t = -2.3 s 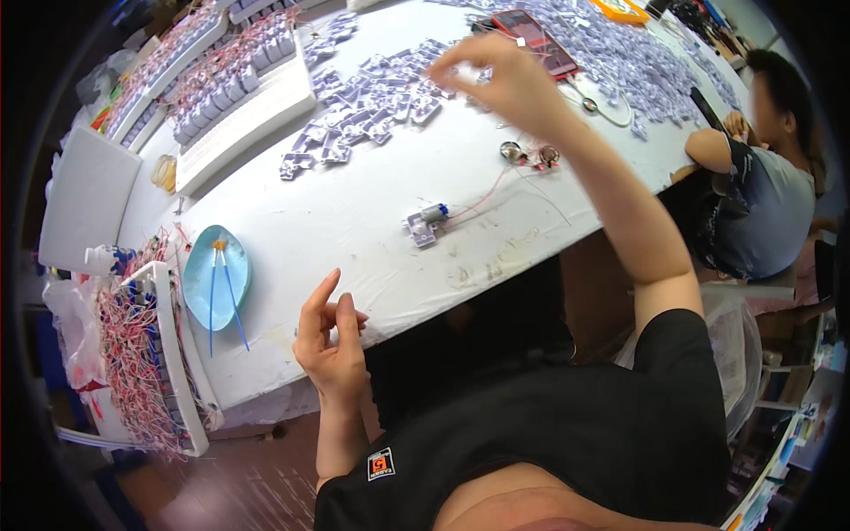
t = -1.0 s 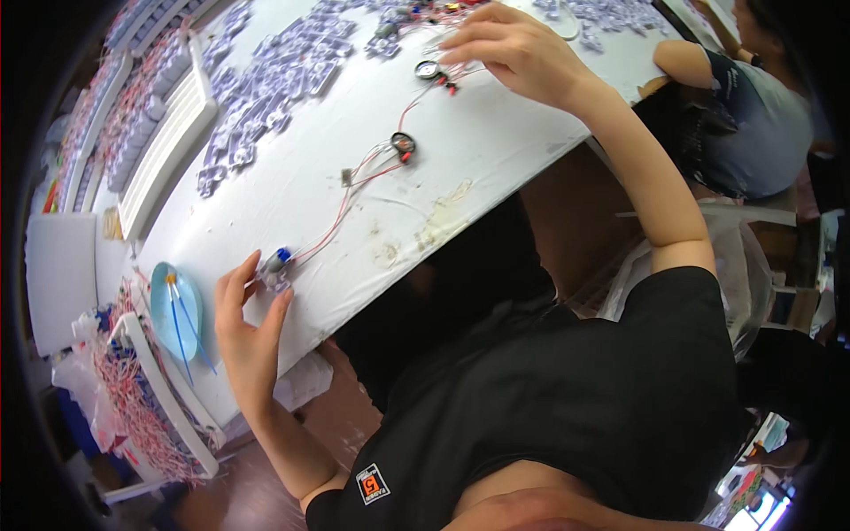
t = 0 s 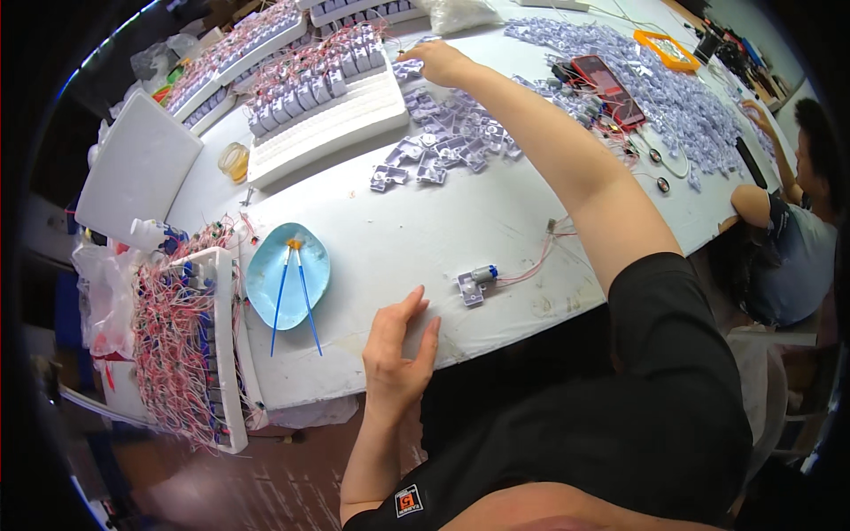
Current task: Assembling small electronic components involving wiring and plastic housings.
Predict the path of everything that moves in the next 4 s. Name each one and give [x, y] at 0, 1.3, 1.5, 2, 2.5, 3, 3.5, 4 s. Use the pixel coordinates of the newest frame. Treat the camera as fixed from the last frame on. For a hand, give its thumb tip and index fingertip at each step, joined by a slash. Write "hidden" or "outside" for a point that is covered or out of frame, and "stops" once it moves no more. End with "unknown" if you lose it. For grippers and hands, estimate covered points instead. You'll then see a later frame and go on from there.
lavender housing with blue-capped motor and wired speaker: [474, 284] [474, 284] [474, 284] [489, 285] [489, 283] [464, 284] [461, 298] [465, 265]
lavender plastic housing cover: hidden [505, 244] [479, 262] [442, 294] [430, 294] [440, 290] [459, 289] [454, 267]
left hand: [430, 322]/[418, 289] [499, 272]/[503, 235] [478, 285]/[471, 252] [442, 318]/[430, 287] [433, 316]/[424, 286] [434, 314]/[442, 290] [447, 314]/[455, 294] [442, 286]/[442, 260]
right hand: [422, 66]/[398, 60] [526, 248]/[501, 224] [519, 257]/[489, 236] [535, 277]/[525, 262] [531, 281]/[526, 268] [535, 286]/[529, 271] [498, 290]/[485, 271] [478, 271]/[471, 251]

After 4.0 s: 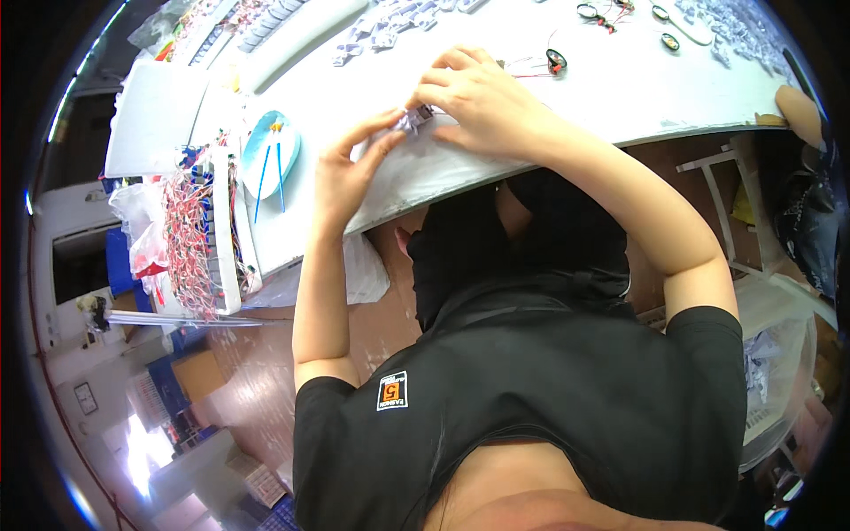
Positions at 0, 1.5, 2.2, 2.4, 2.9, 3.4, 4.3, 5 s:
lavender housing with blue-capped motor and wired speaker: [418, 119] [325, 0] hidden hidden hidden hidden outside outside
lavender plastic housing cover: [408, 122] outside hidden hidden hidden hidden hidden outside
left hand: [400, 142]/[397, 117] [314, 13]/outside outside outside outside outside outside outside
right hand: [432, 124]/[421, 104] [336, 13]/[336, 7] outside outside outside outside outside outside

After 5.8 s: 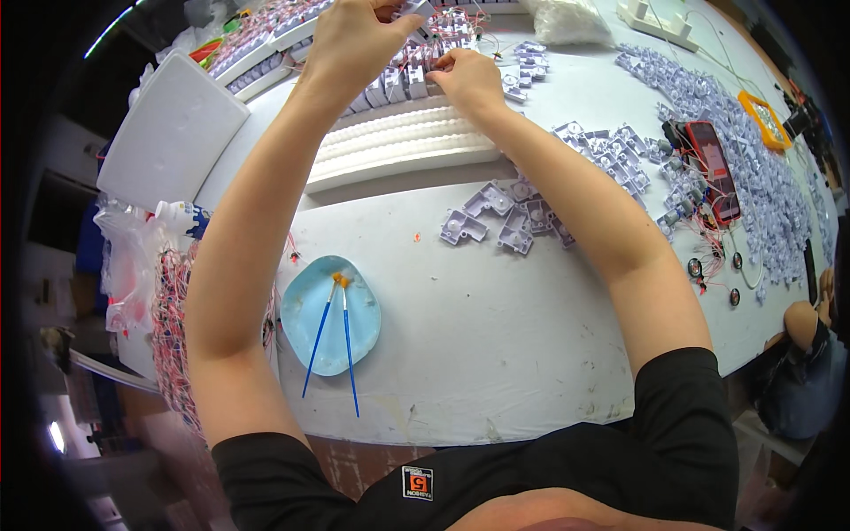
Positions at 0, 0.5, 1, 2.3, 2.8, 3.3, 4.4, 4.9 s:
lavender housing with blue-capped motor and wired speaker: [420, 24] [422, 22] [418, 28] hidden outside hidden hidden hidden
left hand: [417, 18]/[401, 3] [418, 22]/[400, 7] [420, 22]/[399, 10] [435, 35]/[426, 25] [412, 3]/[402, 0] [396, 34]/[376, 22] [437, 71]/[425, 59] [433, 78]/[420, 67]
right hand: [431, 74]/[437, 71] [426, 78]/[434, 77] [429, 77]/[434, 78] [469, 67]/[479, 68] [439, 46]/[432, 40] [418, 39]/[407, 41] [463, 56]/[456, 55] [494, 67]/[480, 64]

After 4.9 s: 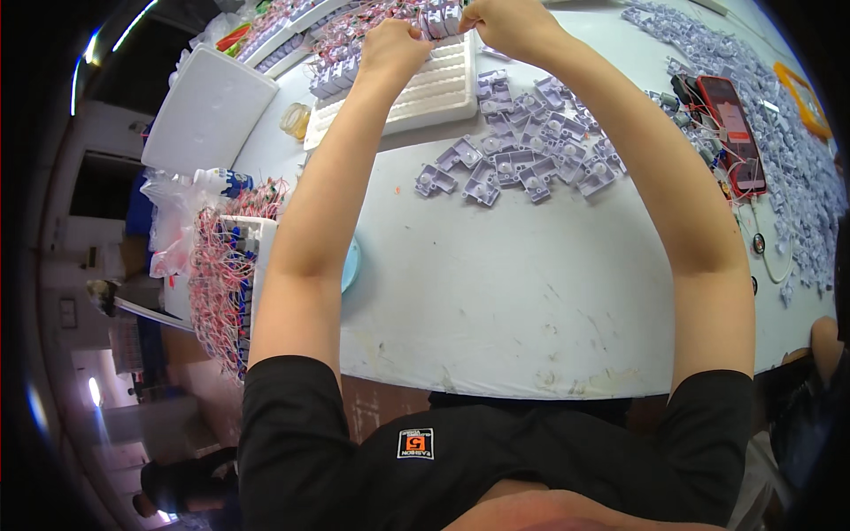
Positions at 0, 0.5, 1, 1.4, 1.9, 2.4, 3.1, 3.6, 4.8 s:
left hand: [427, 45]/[417, 36] [428, 42]/[417, 36] [151, 242]/[172, 189] [445, 344]/[450, 325] [442, 335]/[451, 320] [441, 332]/[449, 319] [444, 328]/[454, 312] [395, 65]/[392, 51] [416, 49]/[407, 32]
right hand: [478, 29]/[466, 28] [545, 90]/[522, 91] [550, 286]/[518, 287] [575, 251]/[540, 251] [577, 241]/[543, 240] [583, 232]/[546, 230] [608, 213]/[577, 205] [585, 233]/[559, 228] [572, 247]/[553, 240]

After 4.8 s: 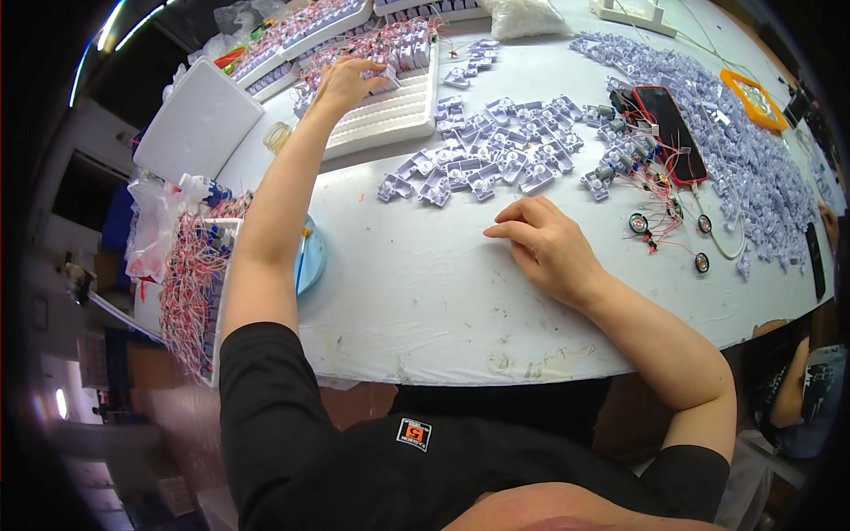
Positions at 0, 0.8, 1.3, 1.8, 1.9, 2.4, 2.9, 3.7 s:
left hand: [385, 82]/[379, 67] [381, 88]/[396, 73] [421, 77]/[432, 65] [380, 98]/[401, 85] [381, 98]/[402, 86] [372, 73]/[395, 57] [366, 382]/[392, 367] [402, 355]/[404, 331]
right hand: [515, 243]/[496, 236] [464, 225]/[453, 219] [423, 93]/[423, 97] [425, 110]/[427, 91] [426, 110]/[428, 90] [422, 113]/[425, 100] [409, 95]/[400, 79] [427, 127]/[407, 109]

